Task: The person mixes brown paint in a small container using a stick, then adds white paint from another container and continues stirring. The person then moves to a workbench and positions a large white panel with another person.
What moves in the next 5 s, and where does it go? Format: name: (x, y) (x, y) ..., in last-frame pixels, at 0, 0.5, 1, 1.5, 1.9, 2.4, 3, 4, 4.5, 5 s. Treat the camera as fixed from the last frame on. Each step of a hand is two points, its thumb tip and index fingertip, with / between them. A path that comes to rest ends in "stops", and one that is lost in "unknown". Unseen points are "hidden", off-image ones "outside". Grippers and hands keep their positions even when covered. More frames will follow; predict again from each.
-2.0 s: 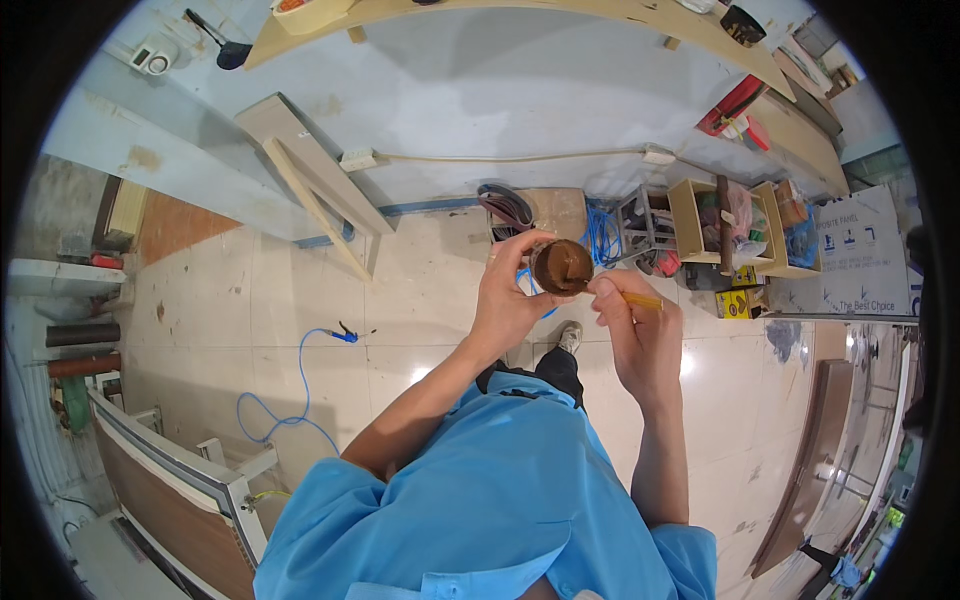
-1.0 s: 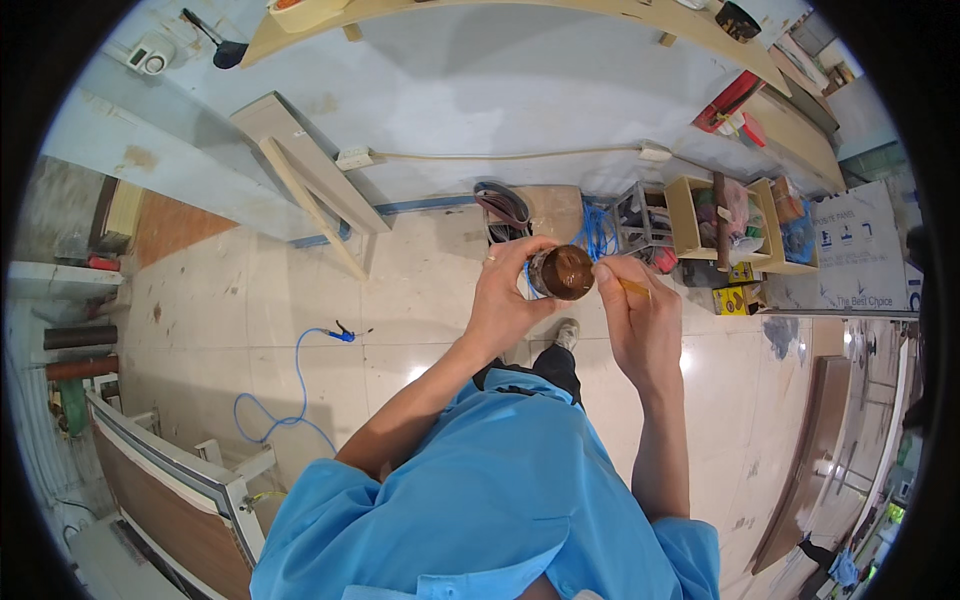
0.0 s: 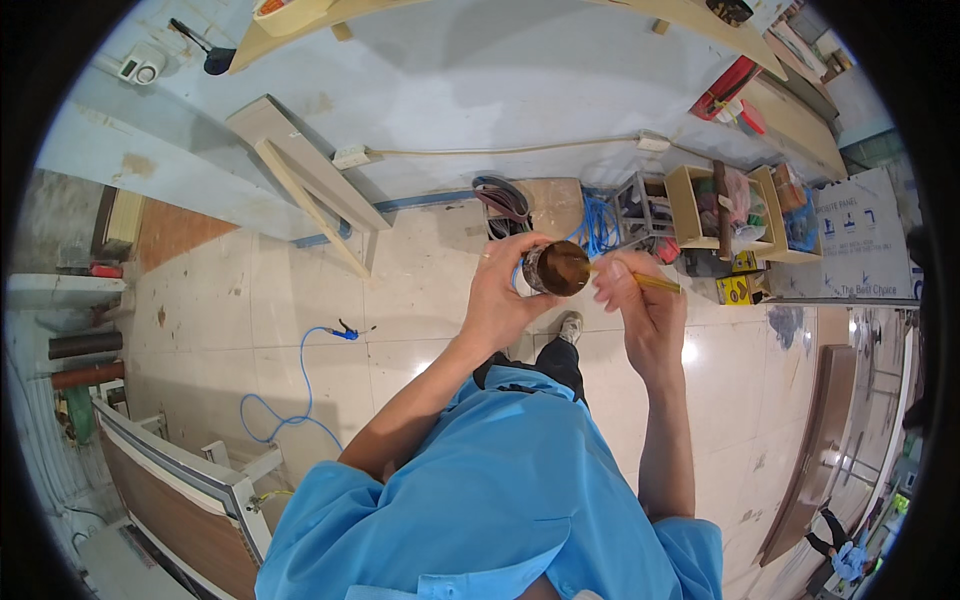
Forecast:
small dark cup of brown paint: (558, 268) (542, 235) (544, 238) (575, 166) outside outside outside stops
yellow stirring stick: (633, 276) (637, 272) (624, 279) (672, 151) outside (705, 6) outside stops
left hand: (558, 300)/(549, 241) (553, 267)/(530, 199) (560, 267)/(529, 201) (595, 215)/(552, 143) (639, 14)/outside (638, 25)/outside outside unknown
right hand: (610, 266)/(599, 272) (630, 272)/(622, 258) (597, 266)/(586, 259) (679, 206)/(673, 171) (724, 14)/outside outside unknown

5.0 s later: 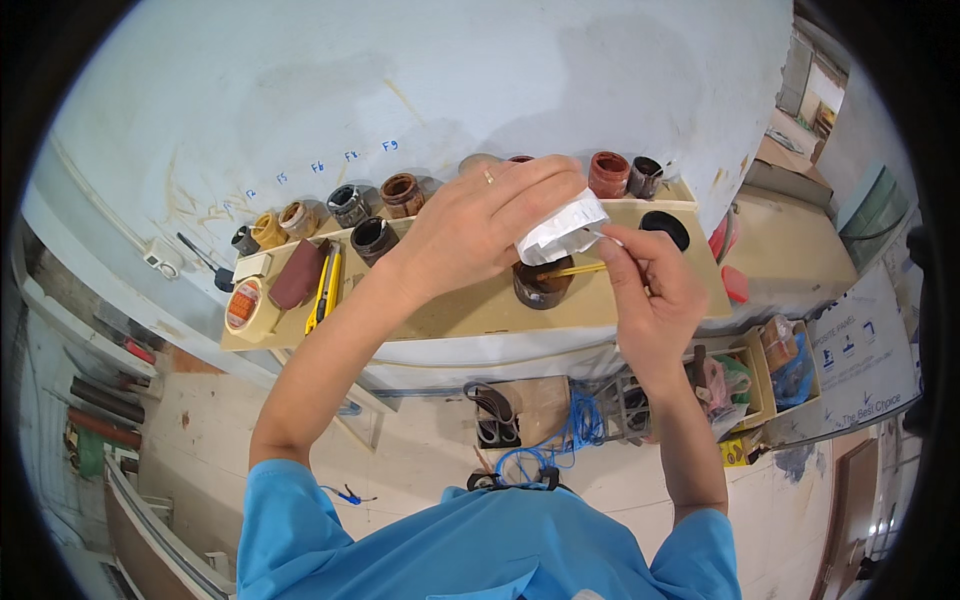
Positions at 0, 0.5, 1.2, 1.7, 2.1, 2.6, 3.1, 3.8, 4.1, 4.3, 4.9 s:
white paint jar: (561, 226) (555, 222) (557, 215) (557, 211) (556, 198) (558, 207) (560, 212) (564, 221) (561, 225) (558, 229) (560, 234)
cotton swab: (605, 235) (600, 234) (587, 233) (577, 232) (570, 229) (589, 214) (568, 233) (593, 237) (589, 246) (573, 259) (582, 258)
left hand: (542, 229)/(583, 181) (541, 228)/(578, 180) (535, 215)/(579, 181) (552, 217)/(579, 175) (555, 223)/(571, 153) (551, 226)/(579, 167) (552, 227)/(584, 178) (552, 224)/(591, 192) (545, 228)/(591, 199) (537, 237)/(584, 204) (540, 238)/(587, 207)
right hand: (603, 248)/(604, 233) (604, 247)/(603, 237) (594, 250)/(593, 238) (597, 249)/(595, 236) (581, 248)/(587, 236) (600, 237)/(605, 225) (588, 243)/(585, 231) (601, 253)/(601, 242) (600, 262)/(600, 250) (587, 270)/(587, 257) (594, 269)/(597, 258)

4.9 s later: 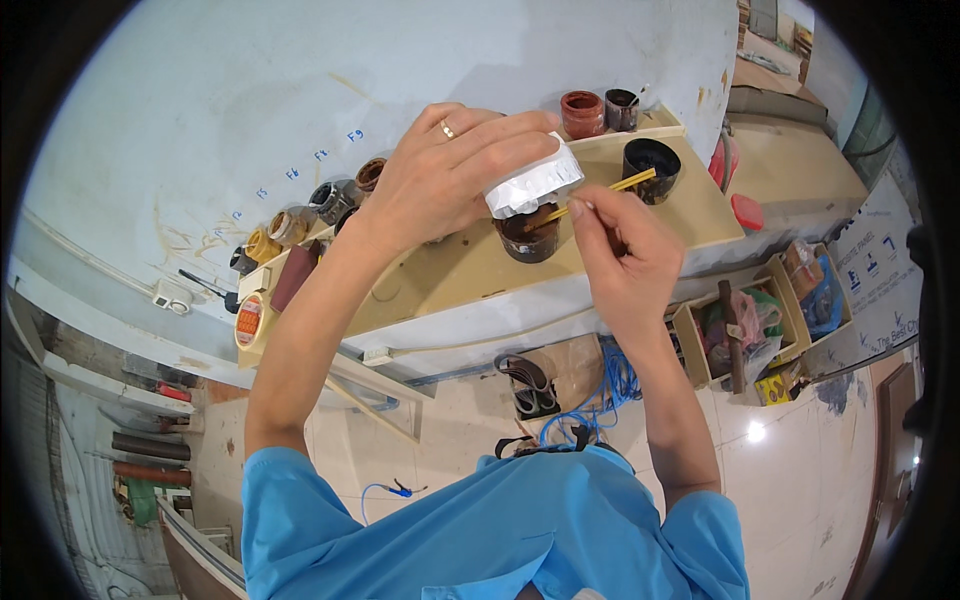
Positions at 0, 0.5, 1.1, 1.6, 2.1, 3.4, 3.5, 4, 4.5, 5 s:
white paint jar: (533, 178) (522, 167) (521, 165) (519, 165) (516, 175) (514, 171) (512, 168) (518, 171) (518, 174) (487, 139)
cotton swab: (562, 199) (558, 186) (562, 177) (559, 201) (570, 185) (558, 204) (566, 190) (558, 209) (566, 215) (565, 211)
left hand: (517, 188)/(551, 143) (500, 174)/(538, 126) (497, 170)/(535, 127) (505, 167)/(534, 128) (505, 182)/(533, 141) (509, 184)/(525, 135) (511, 182)/(525, 133) (509, 181)/(529, 140) (506, 178)/(533, 142) (501, 182)/(480, 94)
right hand: (578, 208)/(579, 196) (580, 207)/(581, 194) (580, 192)/(580, 182) (578, 206)/(578, 200) (578, 199)/(578, 190) (579, 208)/(577, 201) (588, 206)/(586, 197) (584, 217)/(581, 206) (596, 224)/(592, 214) (598, 221)/(597, 213)

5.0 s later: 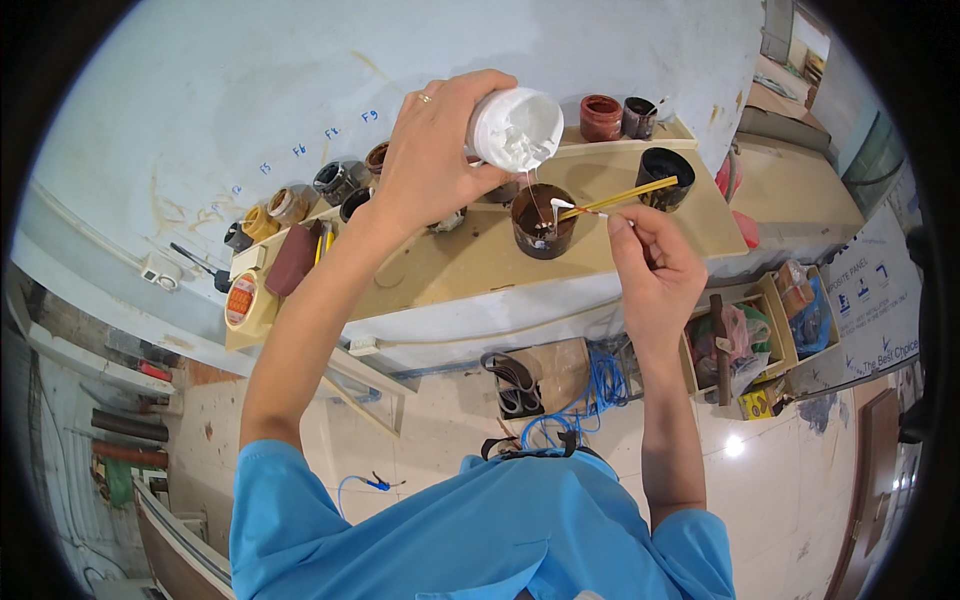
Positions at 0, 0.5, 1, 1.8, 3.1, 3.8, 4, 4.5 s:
small dark cup of brown paint: (543, 222) (543, 222) (543, 222) (565, 208) (620, 381) (603, 553) (630, 573) outside
yellow stirring stick: (615, 198) (615, 198) (615, 198) (621, 185) (662, 379) outside outside outside
white paint jar: (514, 130) (505, 131) (503, 140) (567, 89) (563, 158) stops
cotton swab: (582, 210) (584, 205) (580, 173) hidden hidden hidden hidden hidden
left hand: (519, 175)/(510, 86) (510, 180)/(501, 93) (509, 194)/(500, 102) (596, 140)/(540, 83) (558, 408)/(516, 321) (594, 584)/(604, 544) (619, 597)/(638, 566) outside
right hand: (614, 223)/(613, 215) (615, 216)/(612, 215) (617, 186)/(612, 191) (548, 226)/(589, 168) (605, 434)/(632, 356) outside/(636, 585) outside outside

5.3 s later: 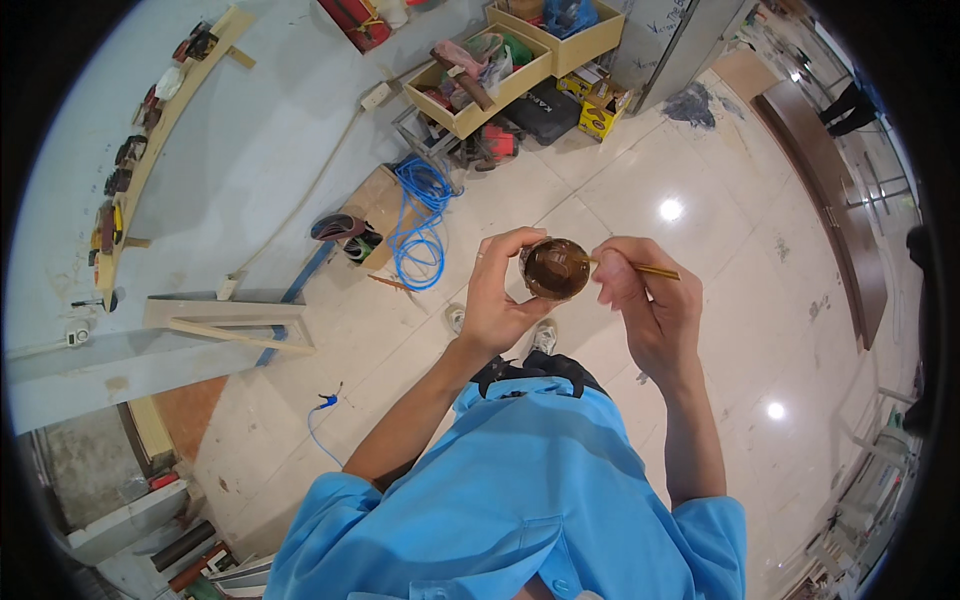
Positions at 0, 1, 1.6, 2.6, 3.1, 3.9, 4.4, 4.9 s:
small dark cup of brown paint: (555, 268) (545, 257) (525, 251) (331, 269) (293, 287) (311, 280) (303, 289) (304, 293)
yellow stirring stick: (633, 267) (614, 253) (588, 257) (316, 251) (264, 260) (261, 245) (266, 259) (274, 270)
left hand: (561, 301)/(540, 235) (559, 288)/(525, 227) (546, 278)/(501, 222) (364, 281)/(307, 250) (317, 294)/(269, 285) (330, 300)/(289, 278) (327, 303)/(281, 288) (333, 303)/(284, 291)
right hand: (611, 254)/(604, 259) (594, 248)/(590, 249) (567, 253)/(563, 250) (305, 255)/(310, 251) (252, 270)/(264, 267) (254, 245)/(269, 245) (259, 264)/(268, 267) (263, 279)/(275, 281)

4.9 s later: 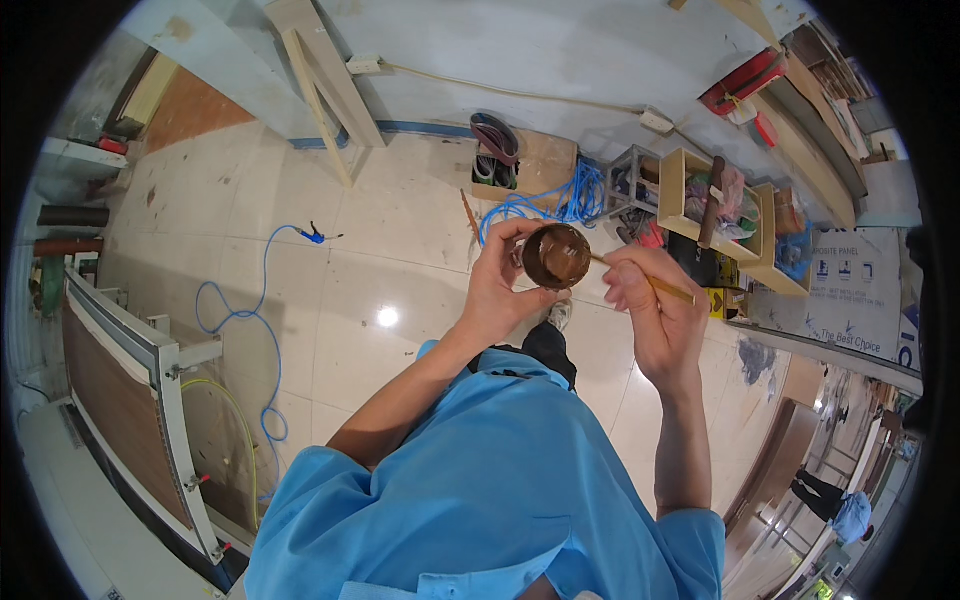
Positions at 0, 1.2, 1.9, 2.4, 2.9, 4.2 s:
small dark cup of brown paint: (555, 256) (567, 273) (565, 273) (557, 267) (552, 267) (553, 275)
yellow stirring stick: (642, 277) (637, 291) (652, 286) (639, 287) (635, 311) (641, 287)
left hand: (567, 301)/(540, 226) (562, 314)/(557, 240) (565, 311)/(554, 237) (566, 307)/(545, 231) (575, 306)/(544, 224) (513, 269)/(528, 240)
right hand: (627, 267)/(610, 265) (616, 279)/(608, 272) (639, 278)/(628, 279) (629, 281)/(621, 279) (625, 308)/(626, 293) (646, 280)/(623, 277)

